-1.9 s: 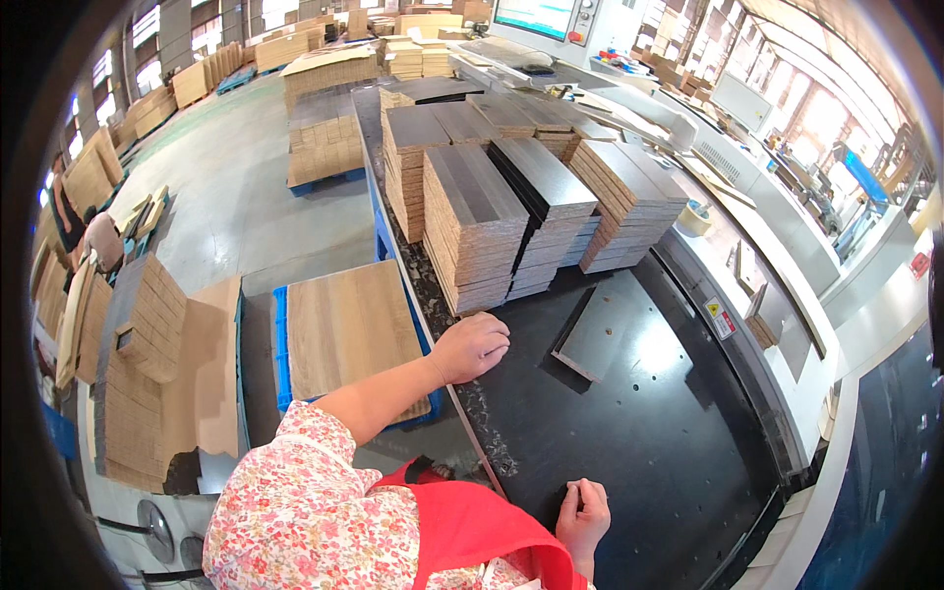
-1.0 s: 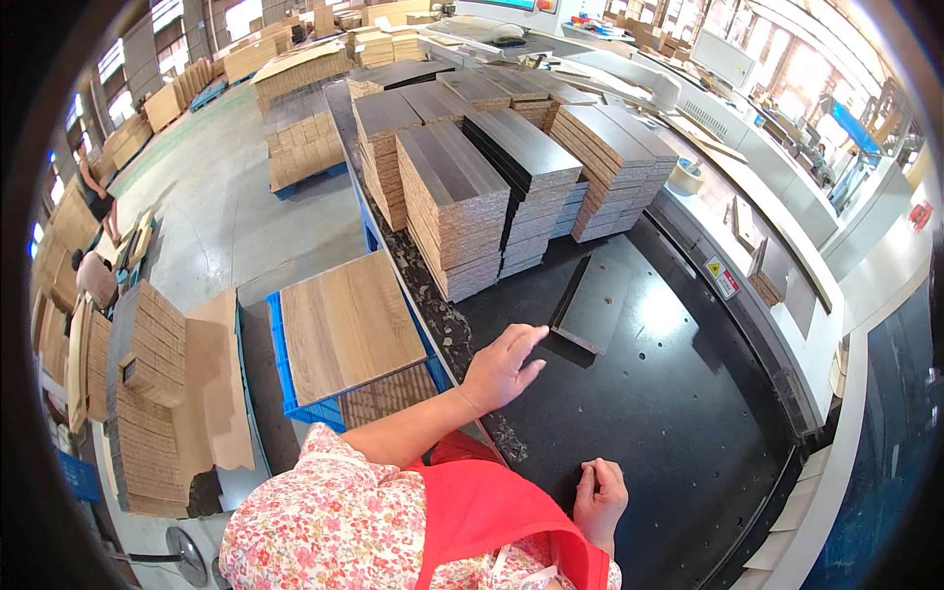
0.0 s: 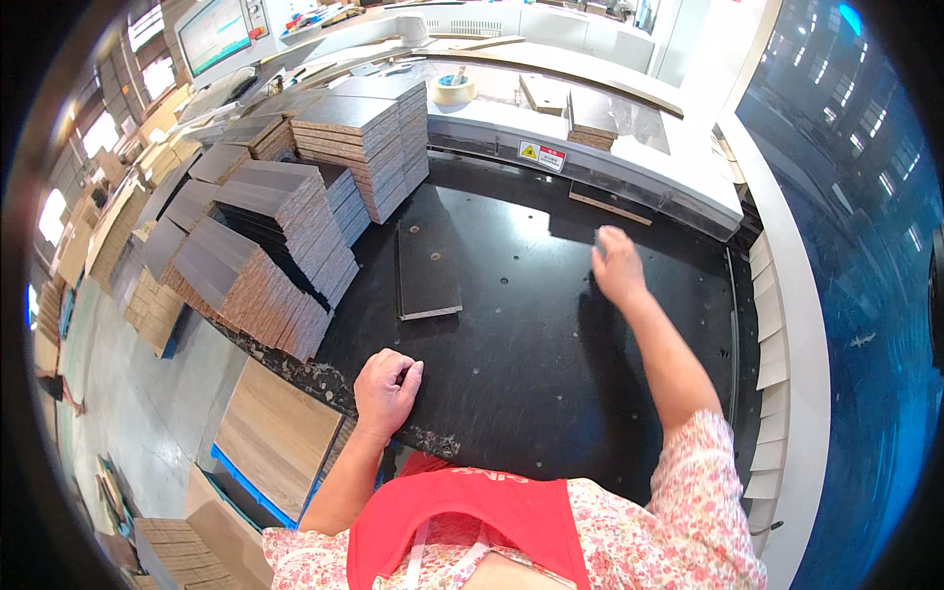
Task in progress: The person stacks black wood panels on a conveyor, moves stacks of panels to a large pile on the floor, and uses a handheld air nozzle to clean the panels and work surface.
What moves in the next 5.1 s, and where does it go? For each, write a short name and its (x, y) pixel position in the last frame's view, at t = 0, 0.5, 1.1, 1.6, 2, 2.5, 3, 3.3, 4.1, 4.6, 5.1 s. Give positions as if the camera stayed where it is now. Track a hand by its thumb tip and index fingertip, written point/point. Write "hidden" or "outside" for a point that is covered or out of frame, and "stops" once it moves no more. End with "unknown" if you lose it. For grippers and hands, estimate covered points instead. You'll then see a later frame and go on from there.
black drilled wood panel: (611, 201) (583, 208) (581, 248) (468, 248) (418, 247) stops
plain black wood panel: (221, 254) (221, 254) (221, 254) (221, 254) (221, 254) (209, 250) (465, 197) (586, 256) (618, 359) stops
right hand: (594, 252)/(598, 237) (601, 234)/(600, 224) (581, 258)/(586, 204) (436, 241)/(458, 226) (318, 254)/(314, 229) (227, 266)/(228, 211) (565, 215)/(485, 199) (671, 303)/(608, 270) (621, 442)/(609, 449) (623, 412)/(622, 402) (606, 412)/(628, 386)

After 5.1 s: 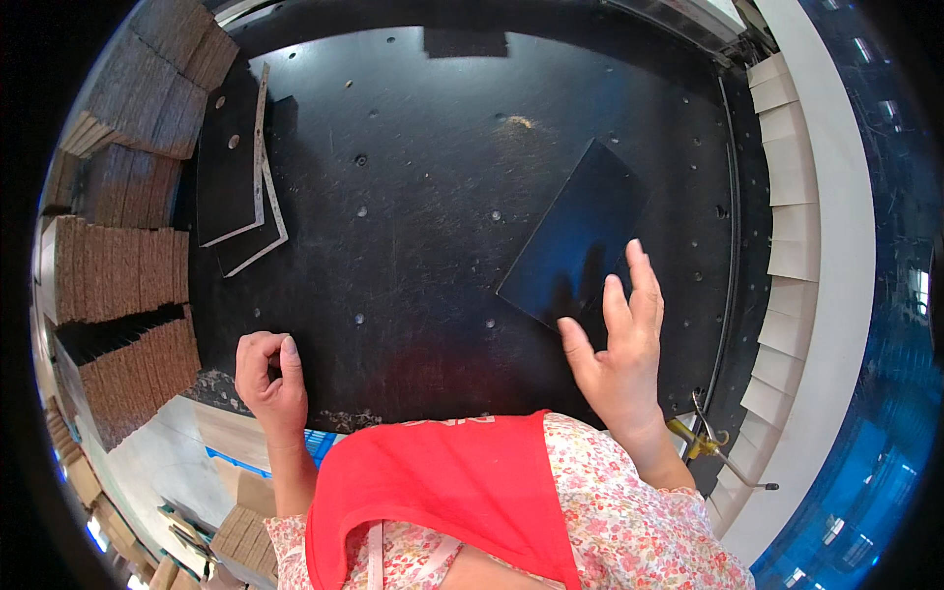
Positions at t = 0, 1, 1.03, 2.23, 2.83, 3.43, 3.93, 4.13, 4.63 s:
small stack of black drilled panels: (257, 239) (257, 239) (257, 239) (257, 239) (257, 239) (257, 239) (257, 239) (257, 239) (284, 197)
plain black wood panel: (575, 236) (661, 245) (658, 246) (687, 49) (702, 55) (707, 57) (702, 63) (700, 61) (725, 60)
left hand: (287, 339)/(286, 343) (286, 341)/(286, 341) (285, 341)/(285, 342) (277, 336)/(276, 346) (273, 331)/(272, 344) (267, 334)/(268, 348) (273, 332)/(272, 342) (281, 331)/(280, 340) (239, 176)/(207, 184)
right hand: (568, 321)/(598, 284) (713, 322)/(692, 264) (711, 325)/(692, 268) (683, 64)/(687, 63) (659, 48)/(689, 72) (652, 40)/(684, 66) (658, 35)/(677, 61) (653, 34)/(673, 61) (344, 95)/(379, 59)

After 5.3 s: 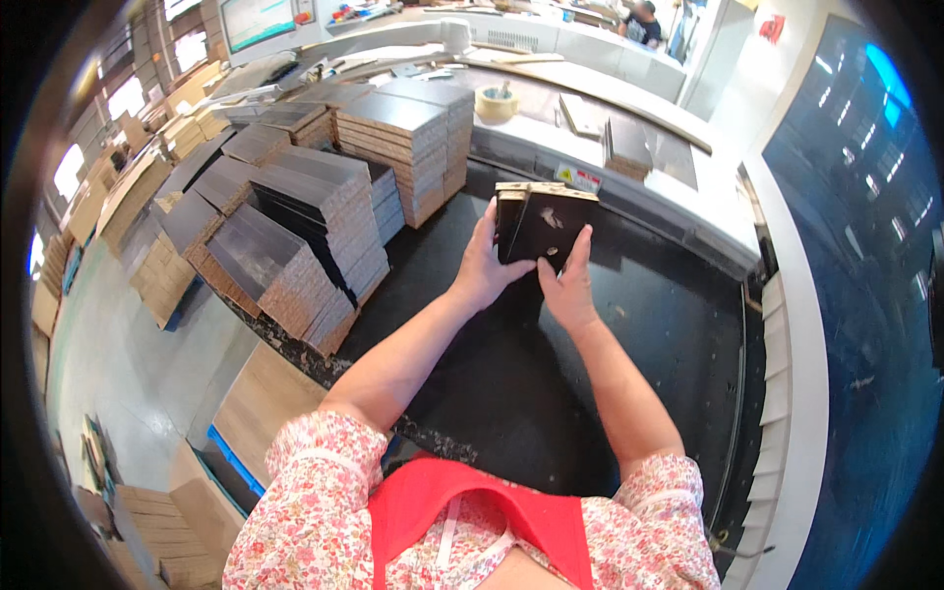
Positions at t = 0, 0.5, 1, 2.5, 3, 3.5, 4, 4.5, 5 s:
small stack of black drilled panels: (540, 224) (537, 244) (568, 220) (462, 220) (443, 215) (450, 217) (554, 263) (552, 247) (548, 248)
yellow air nozzle with coiled hose: (714, 543) (714, 543) (714, 543) (700, 552) (707, 549) (681, 465) (700, 521) (627, 359) (569, 362)
left hand: (525, 266)/(490, 200) (535, 289)/(518, 232) (523, 205)/(567, 182) (427, 203)/(455, 189) (400, 203)/(427, 184) (412, 214)/(440, 195) (523, 281)/(549, 229) (525, 280)/(560, 223) (527, 274)/(562, 223)
right hand: (533, 263)/(576, 222) (542, 268)/(564, 235) (563, 385)/(566, 344) (673, 536)/(687, 540) (678, 540)/(687, 518) (653, 478)/(661, 485) (685, 526)/(687, 528) (624, 376)/(632, 385) (580, 378)/(590, 386)

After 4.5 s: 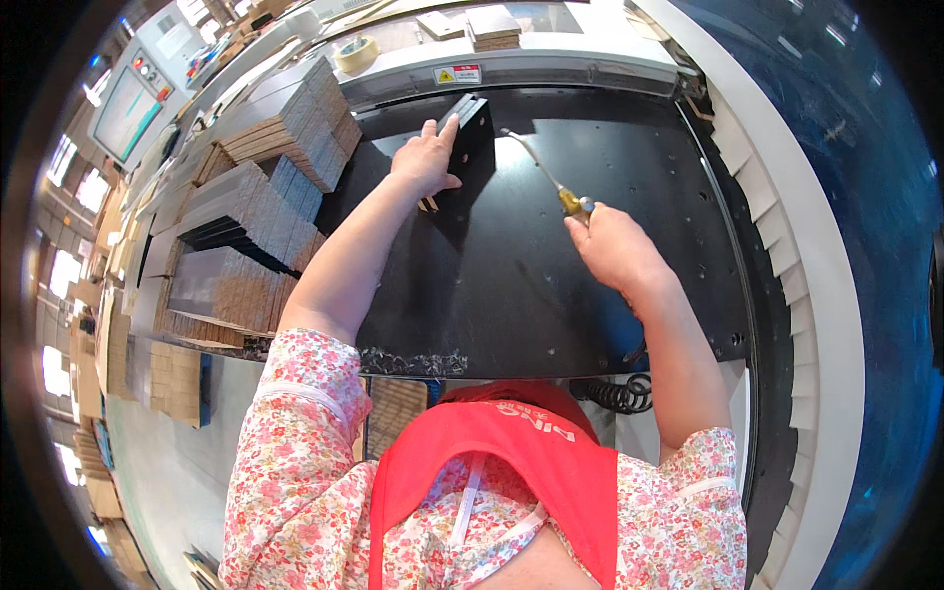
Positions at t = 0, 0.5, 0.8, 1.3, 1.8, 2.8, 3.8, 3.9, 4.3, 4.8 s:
small stack of black drilled panels: (463, 143) (458, 145) (462, 142) (418, 127) (436, 140) (449, 138) outside outside outside outside
yellow air nozzle with coiled hose: (574, 205) (520, 234) (522, 237) (683, 296) (762, 361) (750, 389) hidden hidden hidden hidden
left hand: (452, 184)/(457, 118) (449, 177)/(459, 117) (453, 160)/(423, 115) (422, 138)/(396, 118) (441, 167)/(425, 143) (446, 151)/(458, 138) outside outside outside outside
right hand: (577, 221)/(594, 229) (536, 244)/(554, 249) (529, 256)/(547, 262) (671, 306)/(669, 315) (748, 349)/(746, 339) (597, 422)/(599, 413) (393, 553)/(388, 547) (381, 571)/(375, 566) (380, 570)/(379, 566) outside

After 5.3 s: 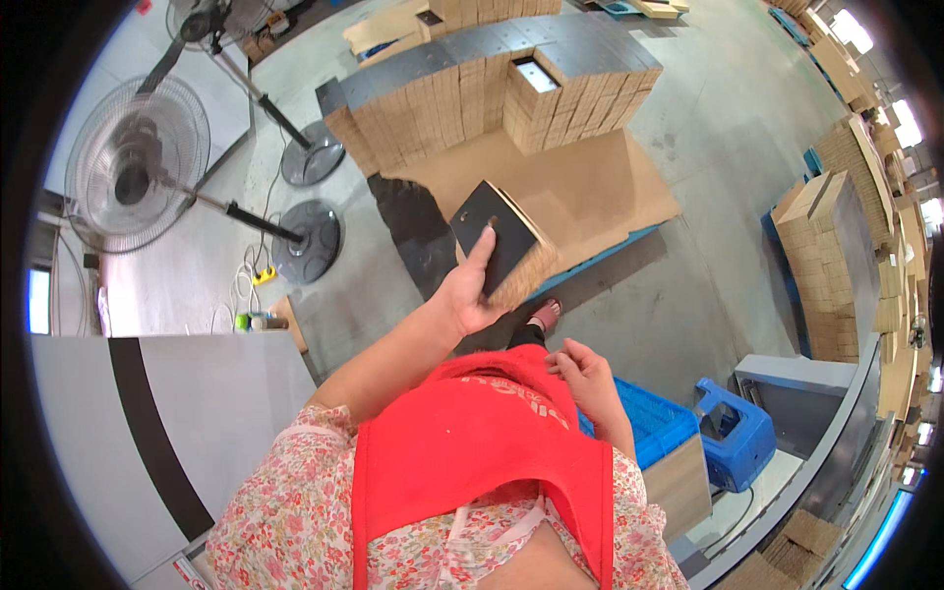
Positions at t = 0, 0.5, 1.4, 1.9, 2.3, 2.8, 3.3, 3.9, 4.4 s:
small stack of black drilled panels: (501, 245) (627, 196) (569, 113) (539, 76) (534, 79) (532, 83) (532, 83) (532, 83) hidden
left hand: (494, 229)/(523, 239) (596, 218)/(598, 182) (510, 73)/(500, 70) (506, 181)/(494, 165) (505, 176)/(494, 162) (507, 174)/(495, 162) (500, 75)/(497, 100) (518, 87)/(494, 98) (543, 187)/(533, 184)
right hand: (561, 351)/(559, 341) (655, 217)/(663, 202) (590, 145)/(586, 147) (552, 101)/(551, 108) (542, 102)/(540, 113) (544, 103)/(540, 114) (591, 184)/(584, 193) (601, 239)/(592, 247) (585, 375)/(578, 371)

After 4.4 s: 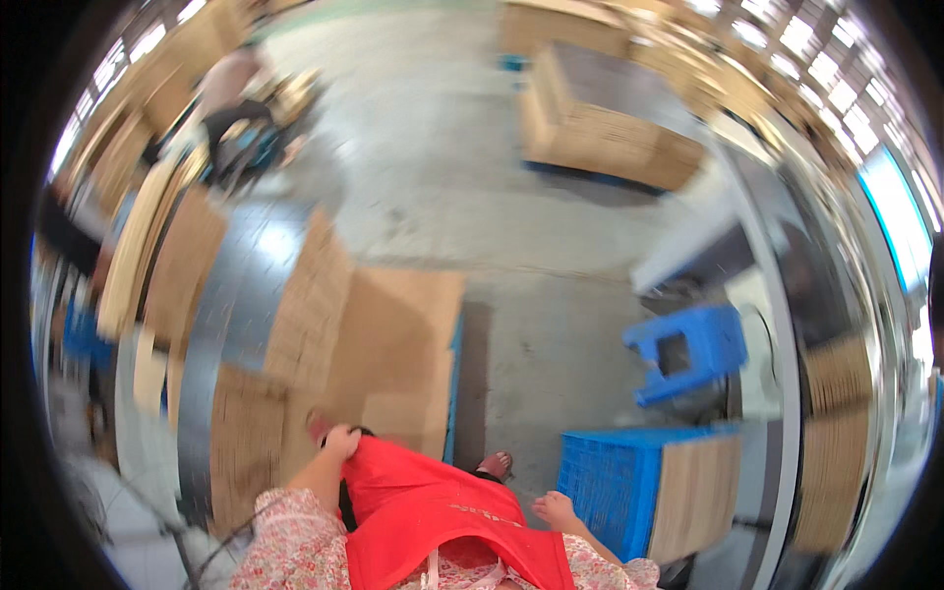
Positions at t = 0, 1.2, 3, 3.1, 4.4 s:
left hand: (362, 429)/(354, 429) (765, 562)/(780, 578) (766, 567)/(781, 577) (765, 569)/(780, 579) outside
right hand: (547, 494)/(540, 495) outside outside outside outside

